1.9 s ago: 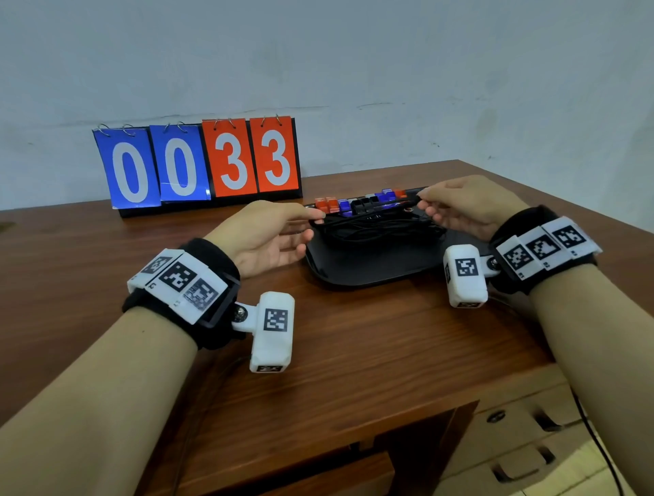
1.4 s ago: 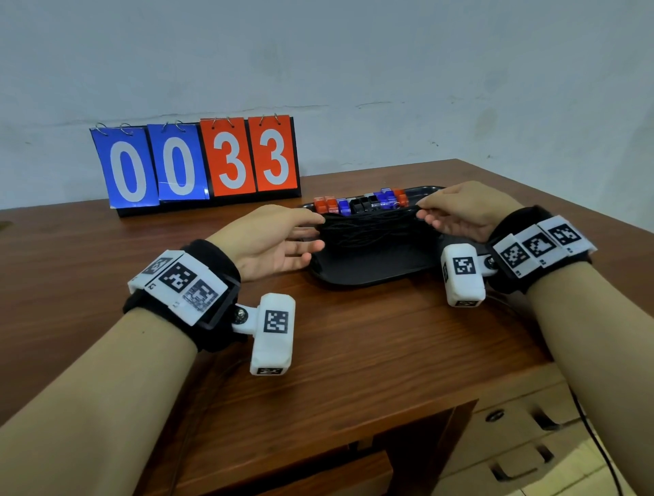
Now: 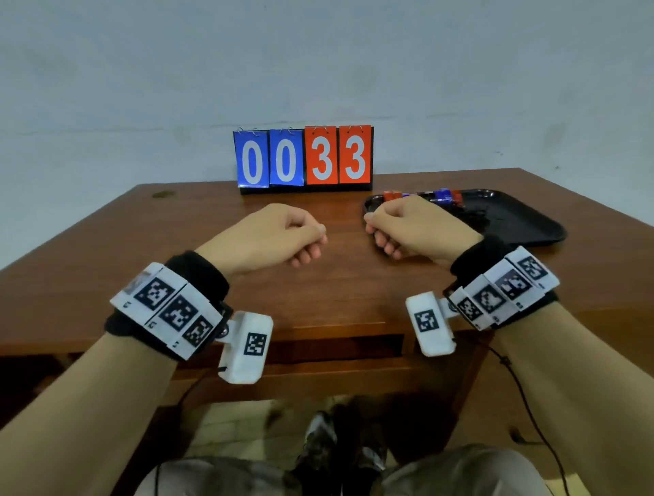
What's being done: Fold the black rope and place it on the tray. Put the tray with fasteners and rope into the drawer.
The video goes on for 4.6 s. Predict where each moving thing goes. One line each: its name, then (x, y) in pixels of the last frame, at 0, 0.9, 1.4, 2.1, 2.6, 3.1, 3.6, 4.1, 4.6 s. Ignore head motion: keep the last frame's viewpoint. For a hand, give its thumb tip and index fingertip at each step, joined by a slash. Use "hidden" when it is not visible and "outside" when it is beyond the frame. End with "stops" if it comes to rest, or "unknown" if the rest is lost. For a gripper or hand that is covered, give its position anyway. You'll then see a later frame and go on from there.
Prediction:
wooden sliding drawer: (301, 373) (301, 373) (268, 358) (264, 370) (272, 400) (277, 426) stops
left hand: (323, 225)/(328, 243) (228, 369)/(234, 372) (228, 384)/(230, 391) (222, 478)/outside outside (270, 428)/(257, 451) (346, 279)/(343, 296) (335, 265)/(337, 267) (338, 261)/(333, 254)
right hand: (367, 211)/(365, 233) (281, 376)/(289, 375) (278, 389)/(302, 393) outside/(291, 492) outside (270, 433)/(290, 448) (356, 295)/(366, 267) (356, 282)/(373, 252) (344, 283)/(359, 256)

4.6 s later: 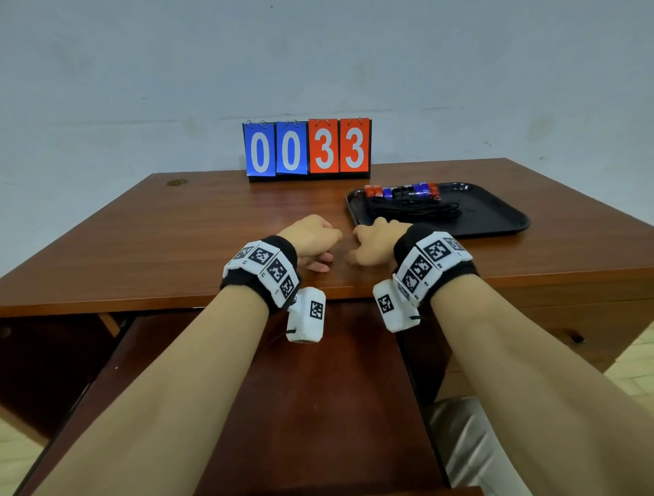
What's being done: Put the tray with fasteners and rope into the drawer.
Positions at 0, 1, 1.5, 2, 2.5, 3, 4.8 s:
folded black rope: (412, 211) (412, 211) (402, 210) (390, 210) (338, 226) (258, 304) (210, 425)
black tray with colored fasteners: (436, 211) (426, 218) (420, 224) (411, 225) (365, 239) (293, 320) (215, 472)
left hand: (342, 236)/(337, 231) (360, 190)/(351, 194) (343, 203)/(341, 207) (329, 201)/(329, 201) (267, 214)/(275, 214) (172, 275)/(187, 266) (147, 363)/(152, 355)
right hand: (347, 254)/(359, 233) (439, 182)/(451, 192) (450, 191)/(462, 192) (448, 193)/(456, 197) (408, 205)/(416, 210) (372, 244)/(383, 248) (336, 331)/(354, 322)

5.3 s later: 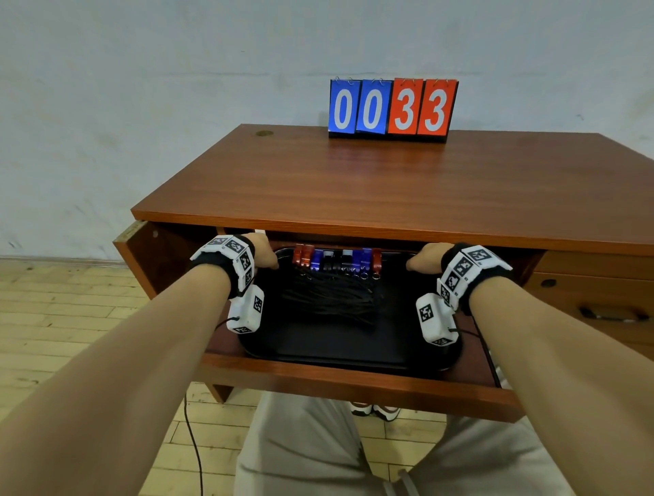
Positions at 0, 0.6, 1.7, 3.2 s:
folded black rope: (331, 292) (333, 307) (333, 307) hidden
black tray with colored fasteners: (349, 311) (351, 345) (351, 345) hidden
wooden sliding drawer: (337, 348) (337, 348) (331, 330) (346, 261)
left hand: (279, 267)/(265, 258) (303, 309)/(288, 267) (310, 365)/(324, 281) (316, 264)/(327, 211)
right hand: (408, 263)/(422, 260) (383, 294)/(394, 270) (348, 366)/(342, 287) (385, 271)/(386, 214)

